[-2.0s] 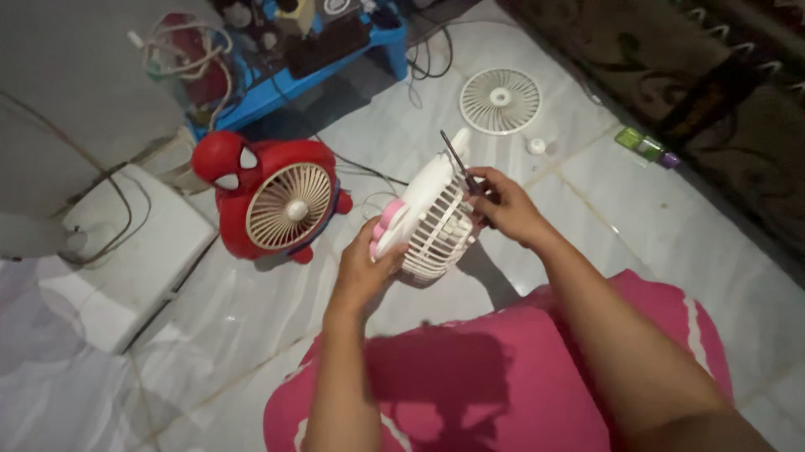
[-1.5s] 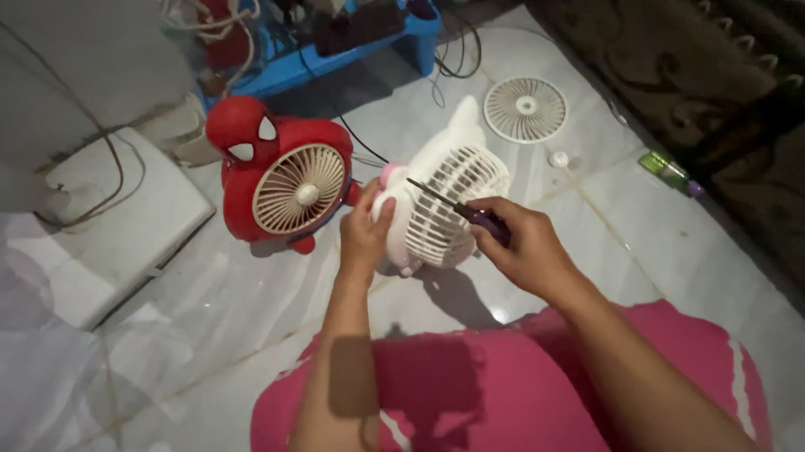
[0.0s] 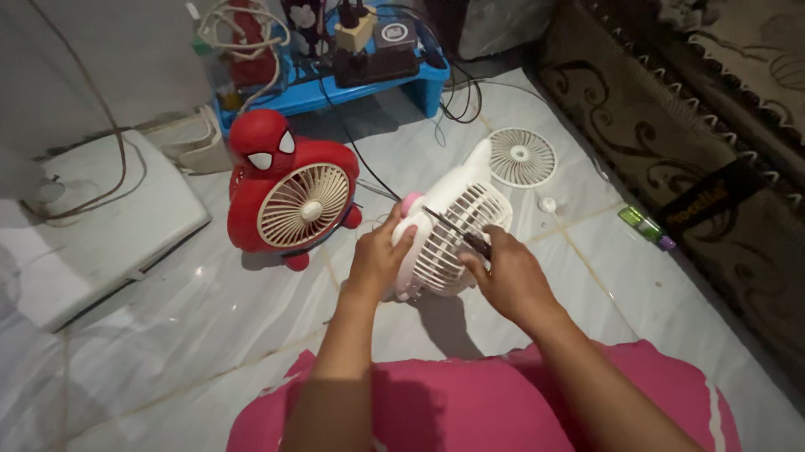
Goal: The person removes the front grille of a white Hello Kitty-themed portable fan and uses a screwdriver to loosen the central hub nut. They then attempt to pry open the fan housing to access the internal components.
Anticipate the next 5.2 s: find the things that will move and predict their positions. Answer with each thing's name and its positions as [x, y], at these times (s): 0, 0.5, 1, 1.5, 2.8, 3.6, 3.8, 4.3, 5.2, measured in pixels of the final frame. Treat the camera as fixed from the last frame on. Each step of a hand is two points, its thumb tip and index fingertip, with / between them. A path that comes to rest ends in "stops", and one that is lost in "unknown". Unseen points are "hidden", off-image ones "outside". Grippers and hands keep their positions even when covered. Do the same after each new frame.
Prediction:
white Hello Kitty fan with pink bow: [449, 229] [453, 232] [454, 232] [456, 226] [457, 217] stops
purple-handled screwdriver: [468, 237] [476, 243] [474, 247] [483, 240] stops
left hand: [414, 230]/[403, 202] [420, 237]/[407, 204] [425, 238]/[418, 209] [437, 234]/[410, 190] [459, 237]/[472, 226] [456, 236]/[472, 226] [456, 237]/[476, 219] [449, 234]/[474, 217] [450, 234]/[466, 221]
right hand: [479, 249]/[484, 239] [483, 256]/[493, 247] [481, 252]/[483, 255] [491, 250]/[497, 241] [505, 261]/[518, 254] [518, 248]/[512, 269] [507, 261]/[521, 253] [502, 259]/[514, 254] [507, 245]/[501, 261]

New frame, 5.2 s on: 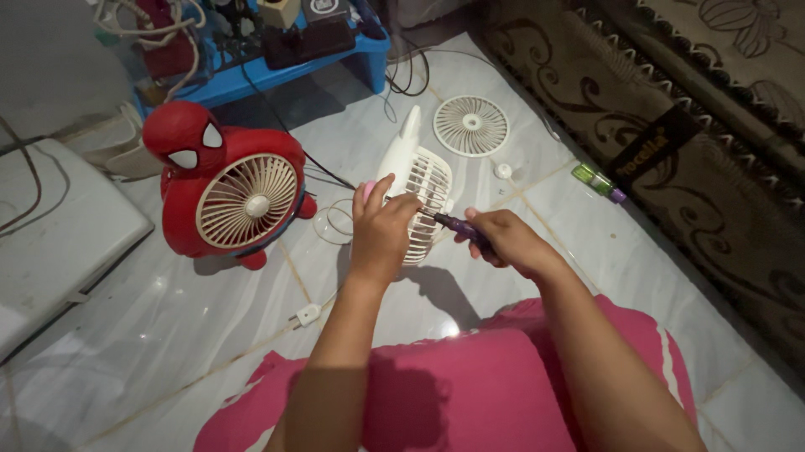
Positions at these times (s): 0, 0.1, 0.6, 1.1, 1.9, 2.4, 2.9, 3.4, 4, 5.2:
white Hello Kitty fan with pink bow: [410, 195] [409, 194] [411, 194] [409, 203] [405, 213] [404, 210] [444, 199] [460, 206] [450, 209] [380, 211]
purple-handled screwdriver: [443, 218] [441, 220] [442, 218] [438, 220] [444, 201] [433, 194] [543, 191] [540, 208] [539, 199] [429, 266]
left hand: [404, 214]/[419, 199] [405, 214]/[422, 194] [411, 217]/[422, 198] [363, 231]/[363, 221] [369, 205]/[371, 186] [368, 204]/[371, 191] [524, 203]/[498, 173] [527, 208]/[500, 180] [513, 212]/[486, 185] [336, 206]/[330, 185]
right hand: [465, 219]/[461, 235] [462, 225]/[462, 234] [454, 219]/[453, 228] [454, 224]/[459, 230] [447, 221]/[451, 212] [414, 216]/[408, 199] [536, 182]/[525, 187] [530, 201]/[522, 204] [513, 209]/[515, 209] [440, 278]/[439, 277]

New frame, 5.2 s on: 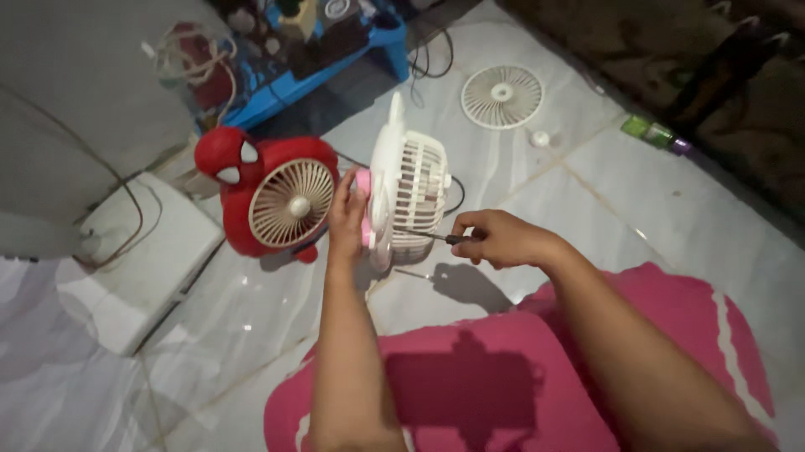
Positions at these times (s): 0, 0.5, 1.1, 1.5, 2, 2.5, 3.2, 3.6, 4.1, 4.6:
white Hello Kitty fan with pink bow: [405, 191] [398, 200] [396, 199] [395, 200] [394, 200] [407, 202] [475, 186] [472, 188] [468, 187] [443, 185]
purple-handled screwdriver: [449, 239] [432, 214] [420, 212] [419, 212] [417, 206] [456, 181] [583, 168] [557, 182] [552, 182] [520, 179]
left hand: [361, 192]/[355, 172] [354, 203]/[360, 184] [352, 204]/[359, 189] [351, 204]/[359, 190] [351, 206]/[359, 191] [379, 205]/[370, 182] [546, 194]/[524, 165] [533, 195]/[513, 167] [529, 190]/[526, 168] [481, 173]/[485, 167]
right hand: [460, 250]/[461, 249] [439, 221]/[436, 218] [431, 217]/[430, 215] [430, 230]/[430, 200] [430, 224]/[419, 192] [457, 189]/[454, 176] [560, 169]/[556, 184] [541, 186]/[542, 194] [540, 178]/[544, 190] [525, 167]/[503, 181]

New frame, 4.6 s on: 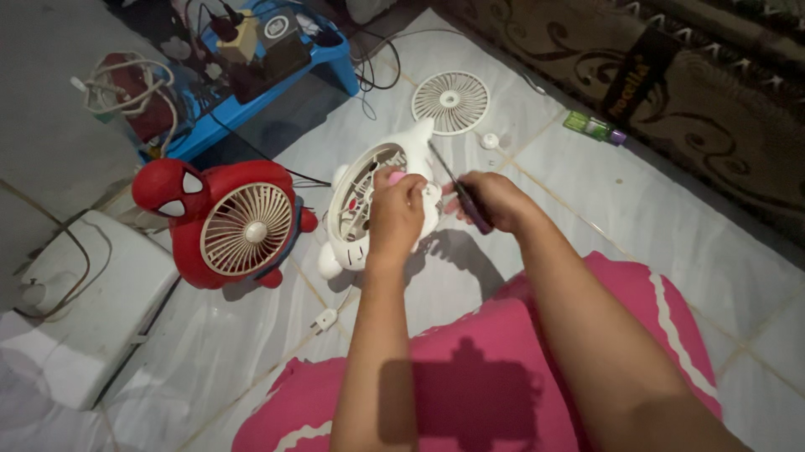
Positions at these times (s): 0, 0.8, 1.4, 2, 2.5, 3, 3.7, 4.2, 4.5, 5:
white Hello Kitty fan with pink bow: [384, 201] [343, 212] [326, 201] stops
purple-handled screwdriver: [459, 188] [417, 197] [415, 182] [411, 180] [413, 185] [410, 183] [410, 179] [414, 181] [411, 178] [427, 173]
left hand: [418, 186]/[422, 180] [351, 188]/[353, 180] [339, 180]/[340, 173] [336, 181]/[340, 173] [338, 182]/[339, 174] [335, 179]/[338, 171] [340, 179]/[343, 171] stops
right hand: [461, 176]/[443, 191] [428, 207]/[419, 200] [420, 195]/[423, 181] [417, 193]/[424, 175] [419, 200]/[431, 184] [414, 198]/[427, 183] [413, 187]/[413, 172] [417, 189]/[419, 176] [415, 188]/[409, 166] [420, 195]/[419, 186]

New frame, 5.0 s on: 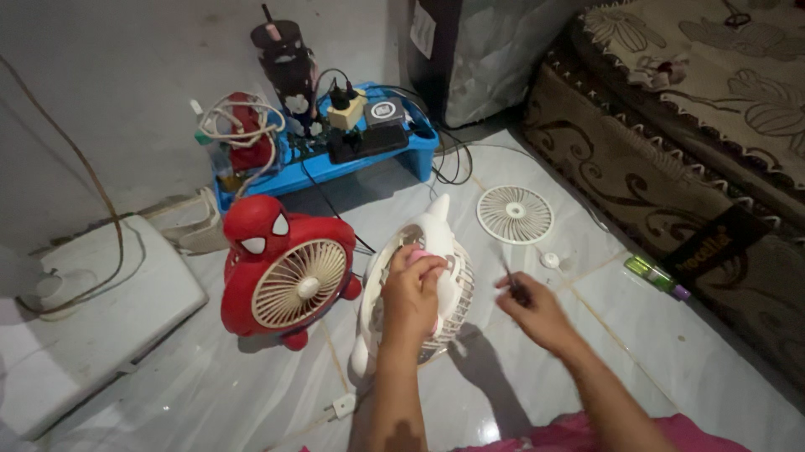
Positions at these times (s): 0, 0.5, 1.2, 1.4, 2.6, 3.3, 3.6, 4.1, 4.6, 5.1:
white Hello Kitty fan with pink bow: [420, 286] [437, 284] [441, 299] [490, 305] [510, 284] [471, 279] [455, 272] [450, 280] stops
purple-handled screwdriver: [513, 281] [647, 286] [572, 308] [780, 417] [614, 313] [583, 260] [534, 266] [496, 333] [476, 319] [477, 316]
left hand: [439, 271]/[442, 265] [444, 278]/[448, 270] [416, 298]/[398, 280] [496, 318]/[489, 288] [505, 268]/[503, 248] [434, 269]/[421, 242] [461, 349]/[424, 291] [429, 315]/[409, 291] [428, 312]/[414, 287] [429, 312]/[417, 287]
right hand: [502, 301]/[500, 291] [625, 296]/[618, 298] [585, 345]/[569, 315] [754, 427]/[758, 427] [612, 325]/[613, 324] [585, 274]/[581, 266] [547, 289]/[530, 265] [520, 352]/[506, 333] [492, 330]/[488, 319] [485, 325]/[489, 337]

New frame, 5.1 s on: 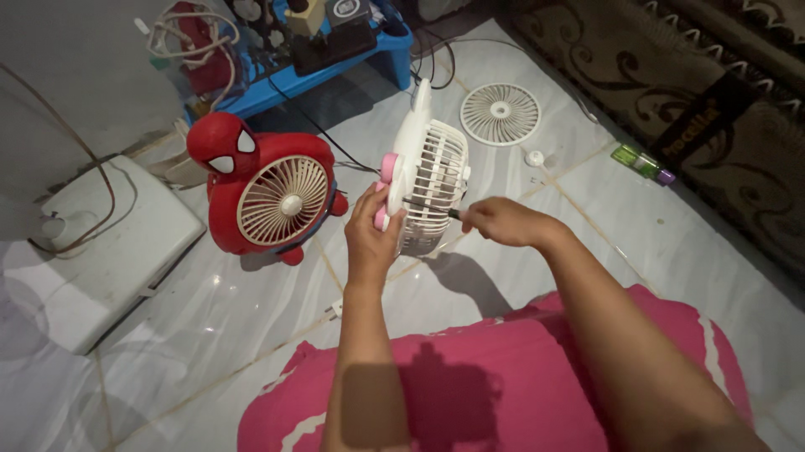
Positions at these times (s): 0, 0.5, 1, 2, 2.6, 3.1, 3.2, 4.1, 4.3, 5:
white Hello Kitty fan with pink bow: [424, 176] [423, 172] [419, 161] [413, 155] stops
purple-handled screwdriver: [453, 212] [455, 202] [451, 200] [449, 190] [448, 195] [446, 195] [445, 197] [447, 200] [448, 195] [448, 202]
left hand: [402, 212]/[387, 188] [405, 206]/[388, 183] [427, 216]/[424, 190] [411, 200]/[420, 181] [413, 204]/[423, 188] [409, 203]/[421, 188] [409, 201]/[418, 186] stops
right hand: [460, 219]/[465, 232] [469, 207]/[469, 197] [469, 210]/[463, 200] [480, 199]/[484, 194] [483, 195]/[483, 209] [481, 196]/[479, 207] [479, 193]/[479, 210] [478, 197]/[475, 208] [480, 212]/[483, 200] [486, 187]/[473, 195]

